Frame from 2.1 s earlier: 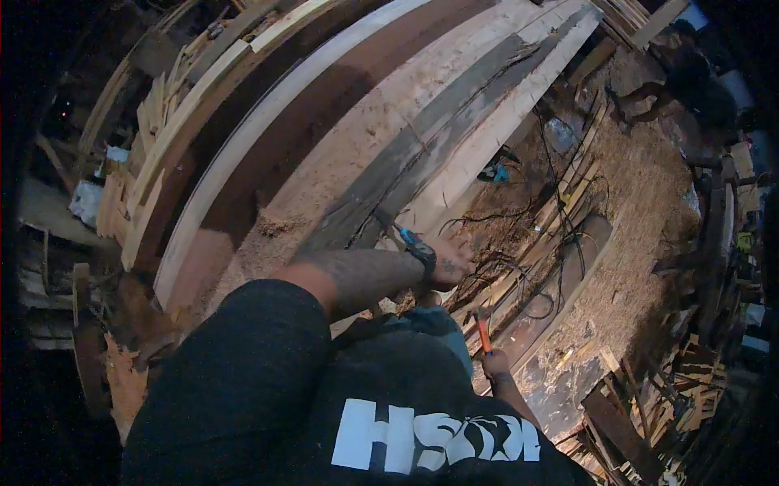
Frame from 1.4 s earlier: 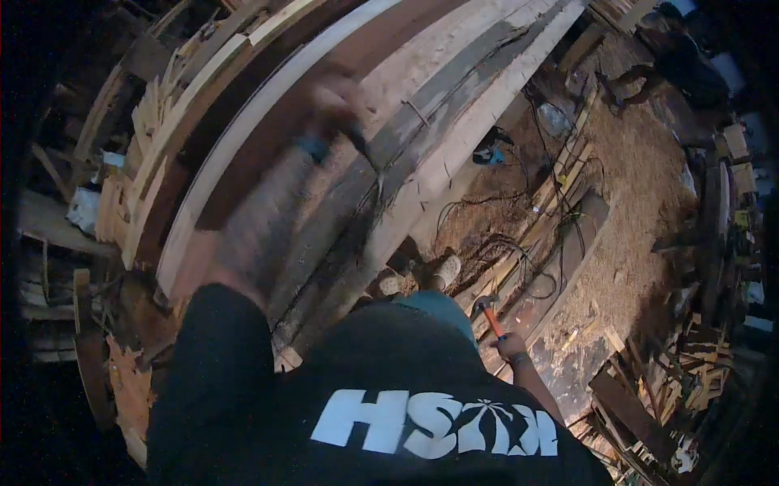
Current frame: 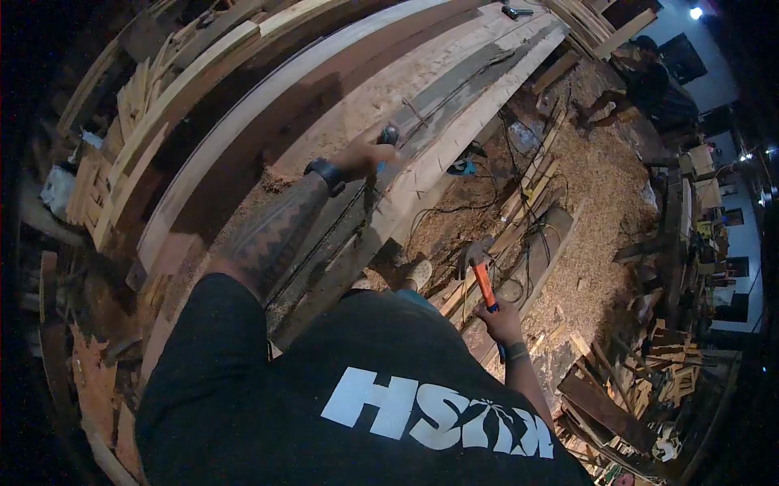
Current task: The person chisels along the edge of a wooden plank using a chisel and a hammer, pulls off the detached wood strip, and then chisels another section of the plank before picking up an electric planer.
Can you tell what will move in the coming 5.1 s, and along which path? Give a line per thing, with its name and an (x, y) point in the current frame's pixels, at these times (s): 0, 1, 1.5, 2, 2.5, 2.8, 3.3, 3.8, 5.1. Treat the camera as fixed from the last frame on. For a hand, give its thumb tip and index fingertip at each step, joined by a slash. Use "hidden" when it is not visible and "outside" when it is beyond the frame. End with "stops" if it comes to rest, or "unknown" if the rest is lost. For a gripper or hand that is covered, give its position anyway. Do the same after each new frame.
claw hammer with orange handle: (484, 287) (522, 262) (501, 251) (500, 235) (474, 304) (488, 363) (467, 314) (478, 341) (481, 334)
chisel with blue and black handle: (386, 146) (390, 164) (396, 178) (392, 177) (395, 204) (396, 215) (396, 212) (397, 209) (434, 151)
left hand: (402, 157)/(395, 148) (400, 178)/(395, 162) (402, 194)/(396, 188) (396, 193)/(393, 185) (449, 217)/(443, 209) (451, 259)/(446, 250) (458, 232)/(449, 220) (447, 257)/(443, 248) (480, 206)/(475, 194)
right hand: (475, 309)/(488, 312) (502, 279)/(503, 272) (472, 265)/(468, 259) (469, 248)/(463, 248) (474, 319)/(479, 332) (486, 377)/(488, 378) (466, 330)/(471, 339) (476, 353)/(482, 366) (479, 349)/(484, 359)

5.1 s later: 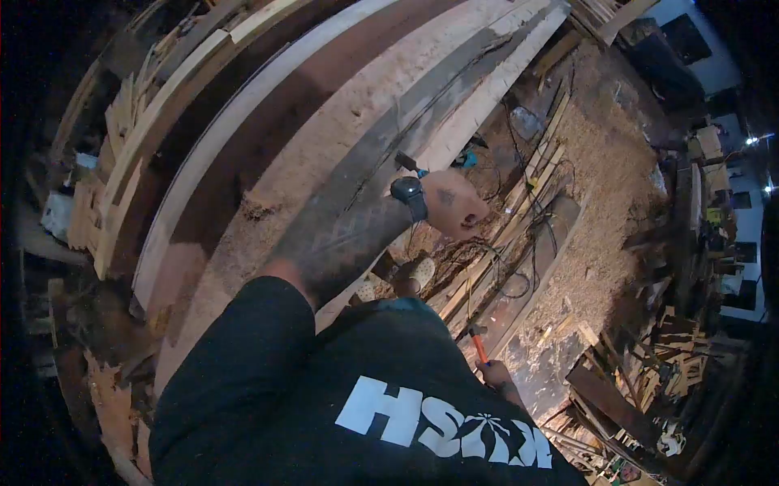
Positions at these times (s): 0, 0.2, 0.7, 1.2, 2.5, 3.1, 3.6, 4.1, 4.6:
claw hammer with orange handle: (480, 347) (476, 352) (506, 286) (506, 198) (628, 252) (594, 252) (591, 255) (491, 305) (497, 324)
chisel with blue and black handle: (416, 170) (421, 155) (432, 119) (439, 144) (432, 146) (436, 145) (433, 145) (427, 158) (421, 170)
left hand: (470, 232)/(465, 218) (476, 211)/(470, 193) (444, 141)/(428, 134) (433, 161)/(433, 153) (412, 167)/(426, 163) (415, 167)/(433, 158) (414, 159)/(427, 151) (465, 158)/(450, 151) (479, 205)/(486, 198)
right hand: (476, 363)/(482, 372) (475, 366)/(482, 376) (500, 305)/(501, 315) (491, 224)/(491, 224) (584, 249)/(561, 237) (531, 244)/(527, 232) (533, 238)/(514, 231) (487, 319)/(489, 328) (494, 335)/(496, 353)

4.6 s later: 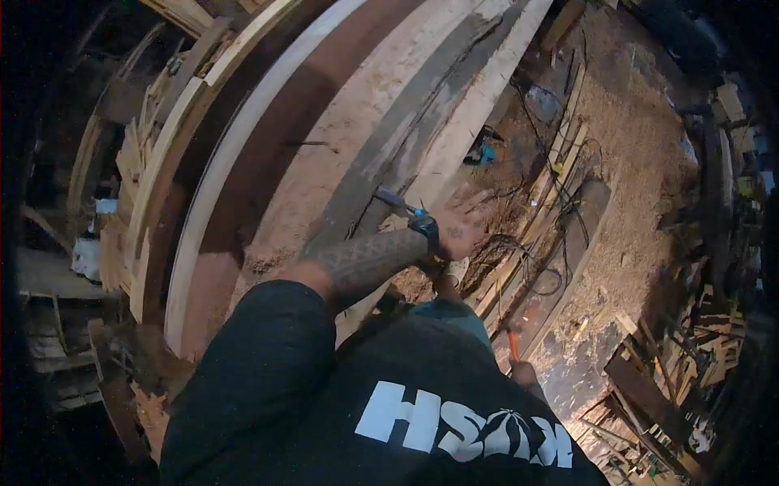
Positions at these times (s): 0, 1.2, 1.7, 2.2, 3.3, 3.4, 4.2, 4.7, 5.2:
claw hammer with orange handle: (514, 345) (503, 358) (517, 349) (565, 217) (553, 292) (555, 308) (544, 279) (554, 306) (553, 286)
chisel with blue and black handle: (408, 209) (341, 150) (403, 111) (407, 116) (483, 142) (488, 141) (427, 147) (452, 51) (437, 51)
left hand: (476, 239)/(484, 231) (330, 111)/(341, 128) (416, 77)/(414, 90) (433, 118)/(416, 125) (483, 154)/(472, 145) (492, 166)/(475, 153) (458, 200)/(467, 192) (472, 62)/(462, 55) (449, 60)/(446, 51)
right hand: (511, 357)/(513, 373) (502, 370)/(509, 380) (514, 362)/(518, 372) (567, 247)/(570, 240) (551, 307)/(557, 321) (551, 325)/(559, 336) (545, 292)/(551, 304) (554, 316)/(560, 330) (554, 304)/(557, 311)

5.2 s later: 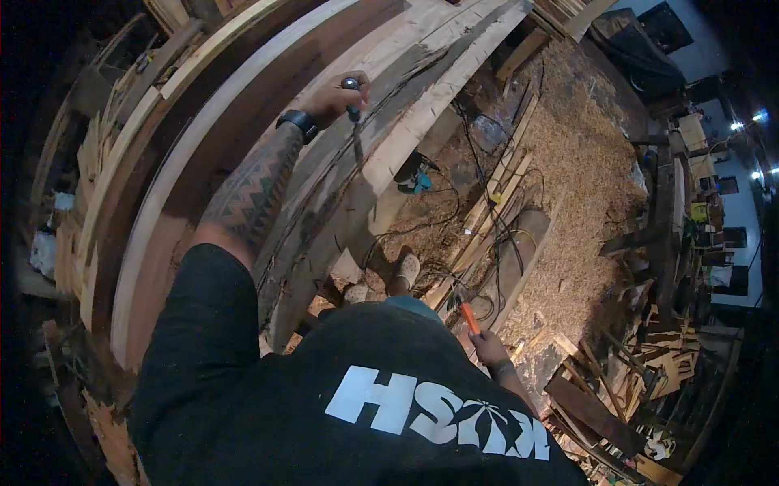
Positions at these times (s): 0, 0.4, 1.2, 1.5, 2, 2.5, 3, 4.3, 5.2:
claw hammer with orange handle: (470, 318) (480, 223) (460, 83) (438, 78) (530, 53) (469, 262) (478, 350) (482, 343) (496, 278)
chisel with blue and black handle: (352, 95) (346, 92) (362, 101) (364, 102) (364, 102) (356, 106) (421, 127) hidden (427, 79)
left hand: (362, 105)/(361, 95) (355, 98)/(357, 91) (368, 119)/(367, 111) (370, 118)/(368, 112) (371, 119)/(370, 112) (376, 78)/(383, 80) (435, 144)/(433, 135) (435, 80)/(422, 99) (443, 91)/(425, 85)
right hand: (470, 336)/(475, 342) (480, 251)/(486, 251) (423, 128)/(431, 135) (425, 125)/(438, 129) (472, 100)/(466, 107) (469, 275)/(474, 284) (481, 355)/(489, 369) (480, 356)/(485, 370) (495, 296)/(498, 300)

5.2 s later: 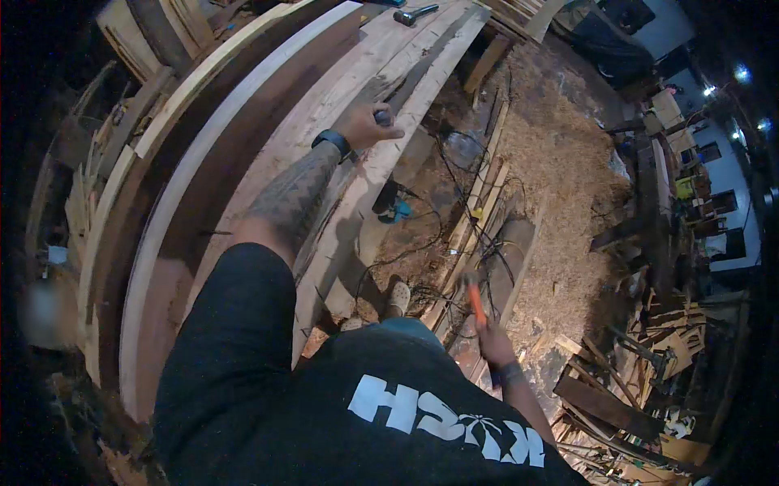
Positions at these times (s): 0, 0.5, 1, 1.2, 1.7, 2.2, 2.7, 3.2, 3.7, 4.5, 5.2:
claw hammer with orange handle: (477, 306) (404, 145) (418, 118) (507, 72) (553, 53) (478, 211) (522, 286) (488, 277) (506, 280) (477, 261) (469, 305)
chisel with blue and black handle: (382, 119) (361, 123) (360, 125) (357, 125) (355, 125) (355, 133) hidden hidden hidden (402, 221) hidden
left hand: (399, 129)/(381, 126) (388, 127)/(382, 112) (391, 122)/(382, 114) (388, 124)/(369, 122) (389, 126)/(370, 125) (397, 102)/(392, 103) (420, 151)/(419, 144) (430, 168)/(445, 159) (405, 206)/(409, 197) (428, 255)/(422, 255) (382, 262)/(379, 260)
right hand: (478, 324)/(482, 326) (417, 170)/(421, 168) (433, 135)/(435, 133) (496, 89)/(480, 91) (536, 68)/(521, 75) (488, 225)/(490, 224) (521, 297)/(530, 309) (489, 288)/(493, 298) (504, 288)/(508, 298) (471, 264)/(473, 274) (465, 307)/(463, 315)

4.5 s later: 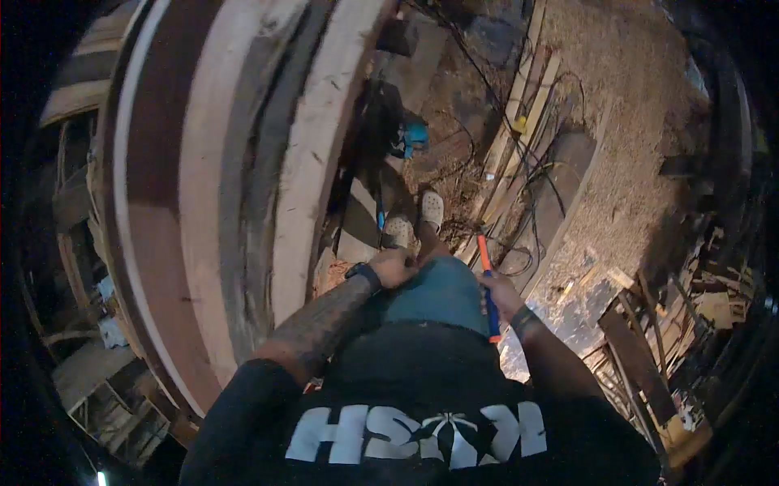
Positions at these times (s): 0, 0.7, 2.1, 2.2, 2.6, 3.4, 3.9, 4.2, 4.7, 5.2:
claw hammer with orange handle: (487, 270) (487, 291) (481, 290) (485, 278) (472, 266) (500, 269) (515, 295) (493, 298) (460, 388) (441, 427)
chisel with blue and black handle: (381, 220) hidden (234, 185) (225, 198) (242, 169) (351, 131) (326, 131) (325, 143) (311, 150) (309, 136)
left hand: (416, 270)/(411, 263) (400, 205)/(397, 202) (235, 243)/(213, 243) (225, 266)/(193, 258) (269, 176)/(233, 150) (325, 182)/(311, 165) (308, 183)/(285, 167) (302, 194)/(277, 177) (286, 201)/(272, 180) (276, 181)/(264, 171)
right hand: (477, 278)/(480, 289) (477, 304)/(477, 307) (485, 316)/(498, 312) (488, 304)/(501, 300) (481, 291)/(496, 286) (496, 301)/(508, 305) (480, 328)/(491, 315) (471, 327)/(482, 315) (424, 385)/(418, 368) (361, 384)/(370, 363)

